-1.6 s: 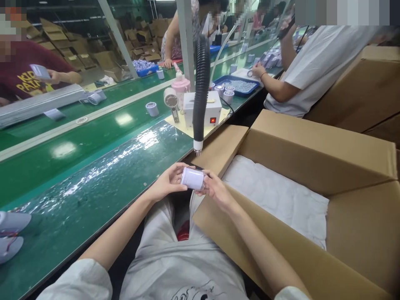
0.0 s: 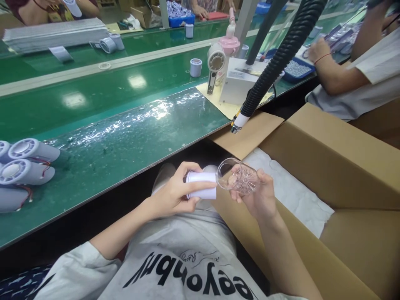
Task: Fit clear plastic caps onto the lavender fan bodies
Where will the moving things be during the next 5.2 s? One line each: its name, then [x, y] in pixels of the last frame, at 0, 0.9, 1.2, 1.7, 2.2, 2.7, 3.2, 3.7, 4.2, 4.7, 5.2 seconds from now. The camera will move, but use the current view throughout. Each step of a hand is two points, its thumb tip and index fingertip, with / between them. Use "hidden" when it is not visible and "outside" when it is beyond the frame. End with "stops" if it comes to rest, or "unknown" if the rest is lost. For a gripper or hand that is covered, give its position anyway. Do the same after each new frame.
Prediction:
lavender fan body: [201, 185] [199, 184] [198, 191] [189, 200] [188, 203] [199, 191] [201, 190] [202, 196] [201, 199] [202, 201] [203, 202]
clear plastic cap: [238, 177] [240, 183] [223, 192] [217, 199] [206, 181] [206, 191] [207, 190] [207, 196] [207, 199] [207, 202] [209, 202]
left hand: [197, 195]/[218, 188] [199, 201]/[199, 166] [194, 187]/[199, 179] [191, 188]/[195, 193] [192, 196]/[196, 197] [203, 209]/[207, 180] [197, 206]/[204, 173] [199, 214]/[206, 179] [197, 224]/[207, 184] stops
right hand: [257, 166]/[235, 171] [250, 187]/[246, 190] [233, 192]/[227, 201] [222, 205]/[222, 211] [209, 193]/[199, 187] [213, 180]/[213, 194] [208, 208]/[207, 188] [210, 212]/[209, 188] [209, 213]/[209, 189] [212, 200]/[209, 189] [214, 184]/[208, 200]

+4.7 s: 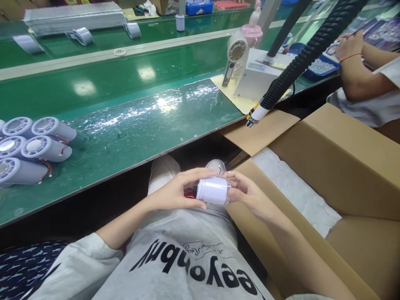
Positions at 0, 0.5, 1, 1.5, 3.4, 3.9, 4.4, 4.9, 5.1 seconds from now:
lavender fan body: [212, 191] [213, 191] [214, 192] [211, 187] [103, 84] [117, 78] stops
clear plastic cap: [217, 192] [219, 192] [219, 193] [216, 188] hidden [118, 81] stops
lavender fan body: [54, 129] [54, 129] [54, 129] [54, 129] hidden [22, 129] [143, 132] [208, 174] [212, 171]
left hand: [207, 213]/[220, 173] [207, 213]/[220, 175] [209, 212]/[220, 177] [207, 202]/[214, 170] [104, 76]/[99, 72] [51, 141]/[66, 132] [142, 116]/[159, 132] [216, 169]/[215, 167] [218, 190]/[218, 163]
right hand: [225, 189]/[220, 180] [227, 174]/[218, 190] [224, 175]/[214, 203] [219, 203]/[216, 178] unknown

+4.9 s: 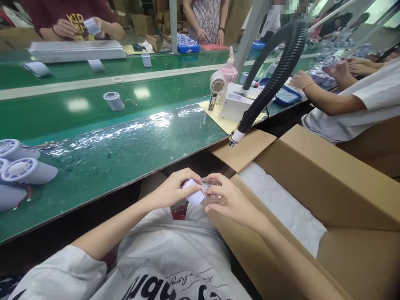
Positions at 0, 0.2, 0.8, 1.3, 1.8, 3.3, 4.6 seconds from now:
lavender fan body: [194, 193] [198, 190] [198, 192] [199, 197] [200, 199] [199, 197] [205, 204]
clear plastic cap: [211, 191] [209, 191] [206, 193] [207, 198] [208, 200] [206, 198] [210, 205]
left hand: [202, 187]/[202, 186] [205, 208]/[205, 181] [199, 204]/[201, 177] [197, 220]/[206, 181] [197, 223]/[207, 183] [198, 211]/[203, 182] [201, 214]/[206, 187]
right hand: [208, 201]/[206, 199] [212, 185]/[212, 197] [208, 208]/[206, 191] [210, 212]/[208, 189] [213, 205]/[210, 189] [209, 217]/[207, 183] [210, 222]/[212, 195]

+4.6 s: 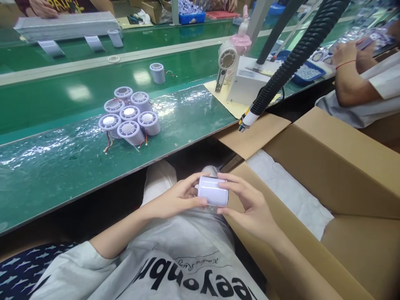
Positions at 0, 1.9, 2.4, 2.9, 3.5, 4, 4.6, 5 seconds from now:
lavender fan body: [212, 192] [180, 105] [154, 74] [184, 66] stops
clear plastic cap: [217, 193] [186, 106] [156, 79] [184, 70] stops
lavender fan body: [141, 102] [141, 102] [146, 94] [152, 84] [210, 179] [217, 180] [215, 183] [222, 162]
clear plastic cap: hidden hidden hidden [287, 163] [226, 171] [226, 179] [223, 185] [229, 166]
left hand: [208, 202]/[213, 174] [179, 116]/[174, 88] [158, 75]/[154, 72] [158, 87]/[157, 88] [215, 174]/[217, 174] [218, 196]/[222, 167] [211, 204]/[222, 166] [222, 169]/[223, 148]

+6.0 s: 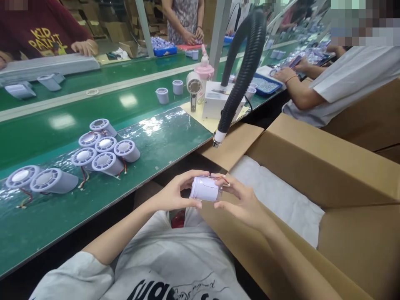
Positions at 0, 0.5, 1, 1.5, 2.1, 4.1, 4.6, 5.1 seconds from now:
lavender fan body: [205, 189] [206, 208] [203, 213] [201, 214] [197, 207] hidden [152, 98] [152, 98]
clear plastic cap: [212, 191] [214, 208] [210, 214] [208, 214] [203, 207] hidden [152, 101] [152, 101]
lavender fan body: [127, 151] [127, 151] [127, 151] [127, 151] [127, 151] hidden [127, 154] [152, 149]
left hand: [202, 208]/[209, 173] [200, 233]/[212, 189] [197, 239]/[208, 194] [194, 240]/[205, 196] [196, 224]/[200, 191] unknown
right hand: [212, 203]/[214, 185] [218, 220]/[215, 195] [217, 204]/[211, 201] [214, 191]/[205, 217] [213, 214]/[204, 199] unknown

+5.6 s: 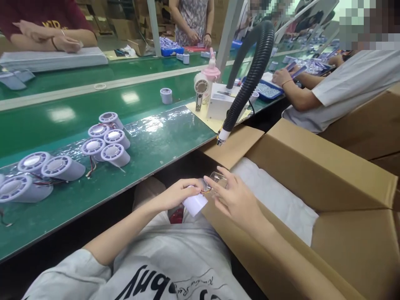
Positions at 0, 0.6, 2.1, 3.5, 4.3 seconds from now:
lavender fan body: [194, 203] [200, 197] [202, 204] [216, 154] [217, 154]
clear plastic cap: [216, 182] [209, 196] [208, 205] [216, 160] [216, 160]
left hand: [202, 187]/[202, 193] [202, 215]/[207, 183] [197, 225]/[208, 187] [217, 149]/[219, 145] [222, 148]/[218, 148]
right hand: [219, 194]/[206, 184] [217, 183]/[217, 197] [214, 198]/[210, 198] [220, 158]/[211, 160] [213, 157]/[214, 163]

